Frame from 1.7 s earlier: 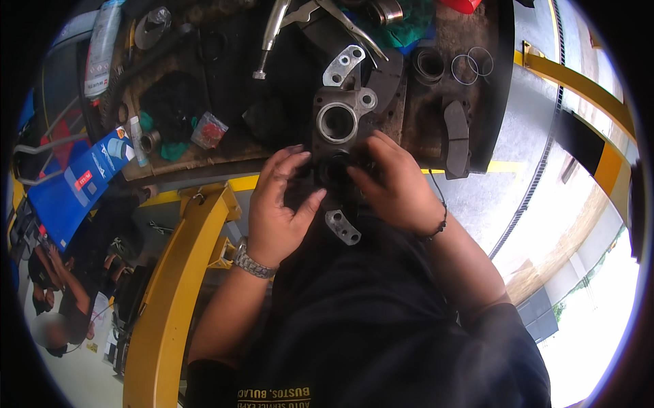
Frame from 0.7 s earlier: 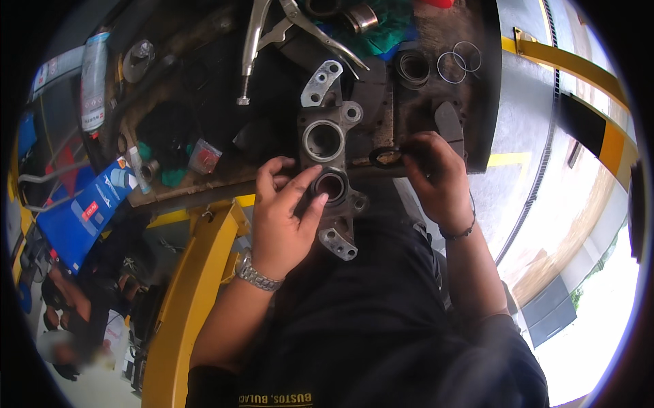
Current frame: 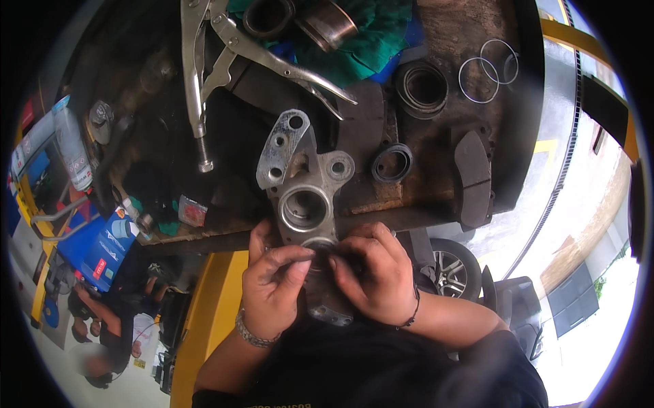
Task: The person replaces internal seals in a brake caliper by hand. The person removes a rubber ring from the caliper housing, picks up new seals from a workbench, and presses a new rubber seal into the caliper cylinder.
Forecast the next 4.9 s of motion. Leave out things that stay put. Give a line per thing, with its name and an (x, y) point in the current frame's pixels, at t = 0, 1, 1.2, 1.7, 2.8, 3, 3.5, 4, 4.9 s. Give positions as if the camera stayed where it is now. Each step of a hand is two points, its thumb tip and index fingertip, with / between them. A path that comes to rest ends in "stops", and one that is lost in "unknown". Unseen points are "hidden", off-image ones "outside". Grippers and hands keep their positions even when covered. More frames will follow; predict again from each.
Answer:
black rubber piston boot: (320, 260) (324, 258) (327, 255) (316, 256) outside outside (258, 395) (280, 385) (326, 311)
left hand: (304, 262)/(306, 250) (309, 270)/(302, 239) (308, 274)/(302, 244) (310, 278)/(307, 243) outside/(253, 403) outside (235, 383)/(221, 392) (249, 364)/(240, 372) (317, 324)/(303, 306)
right hand: (336, 259)/(343, 242) (354, 264)/(351, 227) (354, 266)/(350, 226) (348, 272)/(333, 240) outside outside (290, 387)/(291, 403) (310, 387)/(315, 380) (513, 82)/(509, 66)

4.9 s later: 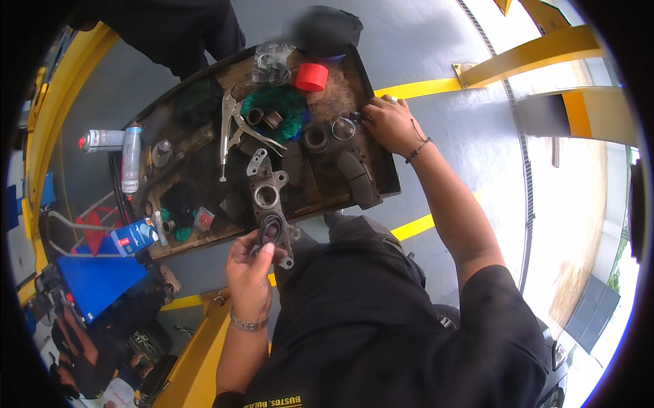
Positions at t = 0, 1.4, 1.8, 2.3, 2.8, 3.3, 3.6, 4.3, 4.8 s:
black rubber piston boot: (271, 231) (315, 243) (309, 241) (315, 245) (293, 254) (242, 218) (229, 191) (230, 204) (253, 215)
black rubber seal ring: hidden (334, 288) (329, 297) (335, 300) (325, 297) (286, 261) (261, 219) (244, 209) (273, 239)
black rubber seal ring: (358, 116) (352, 290) (352, 296) (357, 293) (343, 273) (364, 287) (350, 215) (272, 70) hidden
left hand: (267, 246)/(260, 232) (330, 278)/(324, 252) (320, 278)/(312, 260) (329, 275)/(323, 262) (320, 276)/(309, 270) (276, 244)/(258, 236) (258, 215)/(244, 205) (253, 224)/(245, 214) (253, 242)/(259, 235)
right hand: (367, 122)/(366, 115) (378, 281)/(347, 285) (374, 285)/(348, 286) (379, 289)/(355, 286) (362, 281)/(370, 272) (388, 276)/(407, 284) (373, 213)/(386, 210) (283, 84)/(277, 77) (300, 230)/(291, 224)

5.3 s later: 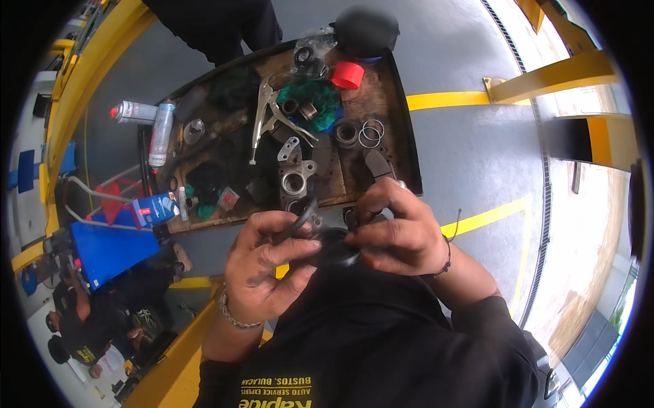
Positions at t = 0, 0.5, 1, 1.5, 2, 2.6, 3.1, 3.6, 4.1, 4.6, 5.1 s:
black rubber piston boot: (301, 220) (295, 268) (311, 210) (311, 207) (282, 199) (278, 212) (284, 241) (279, 243) (253, 241) (264, 212) (318, 224)
black rubber seal ring: (335, 248) (334, 263) (341, 228) (343, 224) (348, 200) (384, 124) (357, 124) (381, 122) (371, 105) (321, 66) hidden
left hand: (311, 264)/(313, 244) (306, 281)/(321, 293) (302, 256)/(303, 217) (309, 276)/(301, 215) (266, 225)/(258, 186) (254, 222)/(263, 210) (254, 236)/(267, 233) (268, 264)/(265, 244) (247, 257)/(243, 241) (267, 234)/(260, 221) (308, 244)/(314, 229)
right hand: (361, 253)/(350, 239) (350, 250)/(347, 211) (368, 234)/(346, 226) (370, 220)/(343, 222) (370, 190)/(359, 194) (388, 142)/(389, 128) (301, 222)/(293, 229) (372, 141)/(374, 132) (375, 115)/(373, 107) (321, 71)/(322, 66) (337, 221)/(319, 199)

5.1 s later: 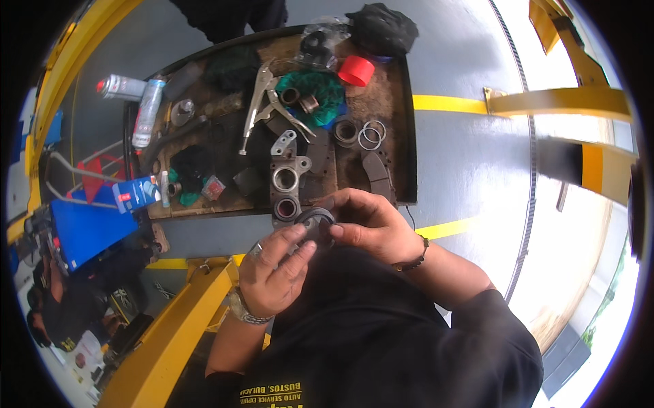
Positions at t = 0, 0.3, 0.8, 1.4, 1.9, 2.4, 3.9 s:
black rubber piston boot: (313, 233) (261, 229) (266, 215) (275, 216) (275, 215) (264, 216) (315, 172)
dark grey rubber seal ring: (319, 222) (349, 189) (374, 157) (327, 102) (312, 107) (361, 108) (334, 113)
left hand: (299, 252)/(309, 240) (266, 225)/(257, 213) (273, 212)/(269, 205) (282, 216)/(277, 205) (283, 216)/(277, 207) (281, 214)/(261, 198) (308, 189)/(309, 163)
right hand: (334, 234)/(316, 208) (356, 198)/(354, 177) (381, 155)/(386, 146) (338, 100)/(341, 98) (327, 101)/(324, 102) (370, 108)/(374, 107) (345, 169)/(341, 160)

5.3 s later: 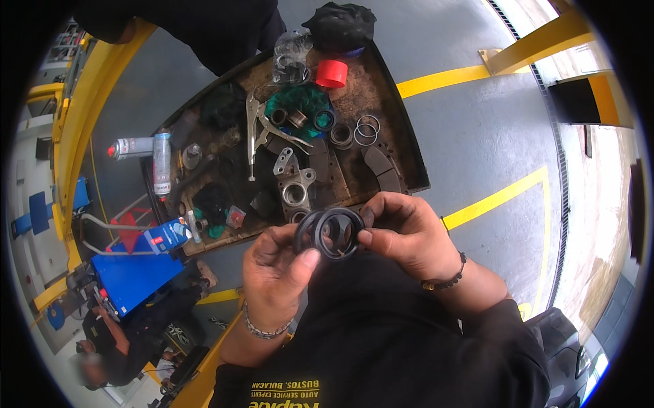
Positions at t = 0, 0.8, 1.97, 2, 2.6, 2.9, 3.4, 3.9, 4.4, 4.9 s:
black rubber piston boot: (313, 234) (320, 236) (281, 238) (286, 239) (308, 224) (309, 226) (304, 224) stops
black rubber seal ring: (338, 233) (362, 245) (310, 77) (310, 78) hidden hidden hidden hidden hidden hidden
left hand: (310, 255)/(307, 227) (313, 244)/(296, 249) (287, 233)/(284, 227) (290, 234)/(287, 227) (300, 240)/(296, 226) (297, 236)/(295, 228) (298, 229)/(293, 216) (293, 217)/(293, 215) (287, 215)/(289, 215) (291, 219)/(292, 218)
right hand: (359, 237)/(361, 225) (381, 246)/(388, 235) (311, 84)/(313, 69) (312, 90)/(314, 78) (324, 230)/(318, 210) (319, 226)/(320, 213) (314, 224)/(313, 212) (315, 222)/(314, 210) (310, 225)/(305, 210) (306, 219)/(311, 210)

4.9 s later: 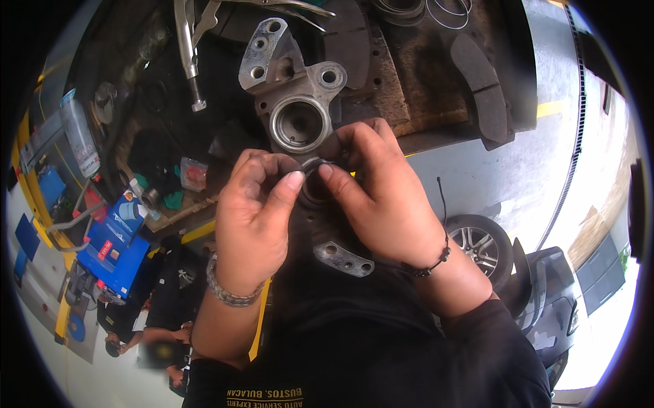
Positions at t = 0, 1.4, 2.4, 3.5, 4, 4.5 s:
black rubber piston boot: (317, 182) (320, 189) (326, 179) (322, 179) (337, 174) (334, 168)
left hand: (296, 175)/(297, 170) (300, 198)/(288, 185) (283, 211)/(300, 196) (285, 189)/(296, 172) (294, 215)/(319, 200) (319, 217)/(334, 195)
right hand: (328, 172)/(335, 150) (347, 199)/(355, 182) (375, 182)/(350, 178) (365, 185)/(354, 174) (358, 175)/(360, 151) (364, 162)/(364, 152)

